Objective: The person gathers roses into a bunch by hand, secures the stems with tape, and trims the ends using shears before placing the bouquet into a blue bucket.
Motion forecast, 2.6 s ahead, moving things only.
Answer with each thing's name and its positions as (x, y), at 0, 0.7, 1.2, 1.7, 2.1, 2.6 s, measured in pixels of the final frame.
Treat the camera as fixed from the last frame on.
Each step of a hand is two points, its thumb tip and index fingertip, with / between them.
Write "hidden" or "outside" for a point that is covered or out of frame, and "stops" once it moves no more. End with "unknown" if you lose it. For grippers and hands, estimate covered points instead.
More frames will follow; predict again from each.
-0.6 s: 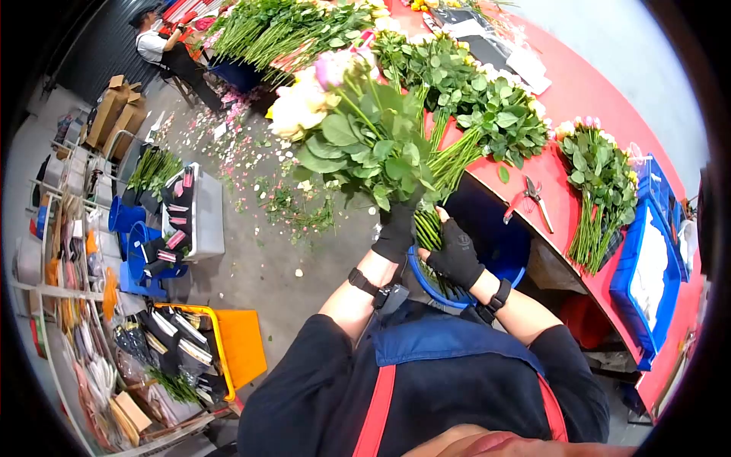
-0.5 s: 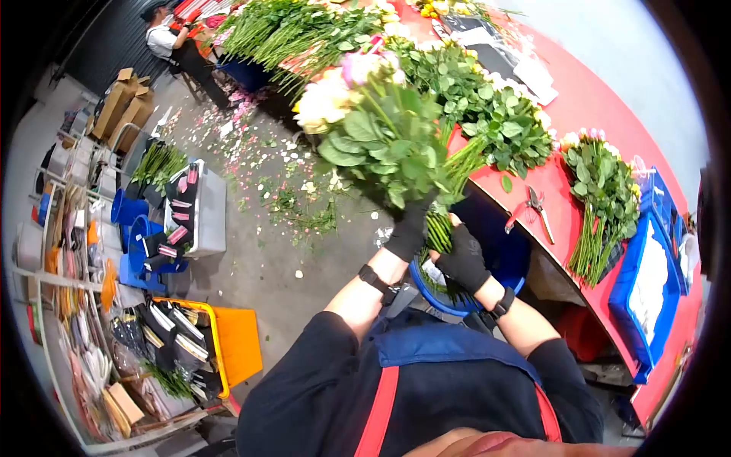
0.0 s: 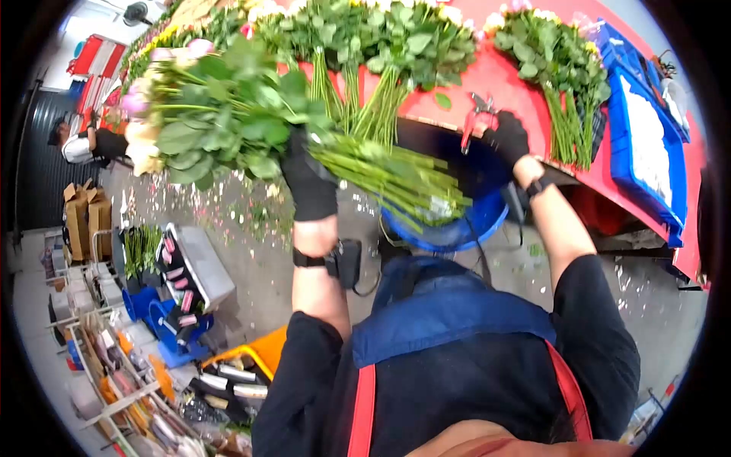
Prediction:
bunch of pale roses: (272, 133) (305, 235) (334, 228) stops
red-handled pruning shears: (481, 118) (472, 209) (449, 249) (444, 244) (446, 247) (457, 258)
left hand: (291, 129)/(301, 112) (300, 215)/(313, 206) (333, 208)/(343, 198) (339, 211)/(349, 206) stops
right hand: (476, 129)/(492, 118) (470, 222)/(464, 207) (441, 248)/(439, 250) (438, 244)/(435, 244) (437, 243)/(437, 248) (447, 257)/(445, 263)

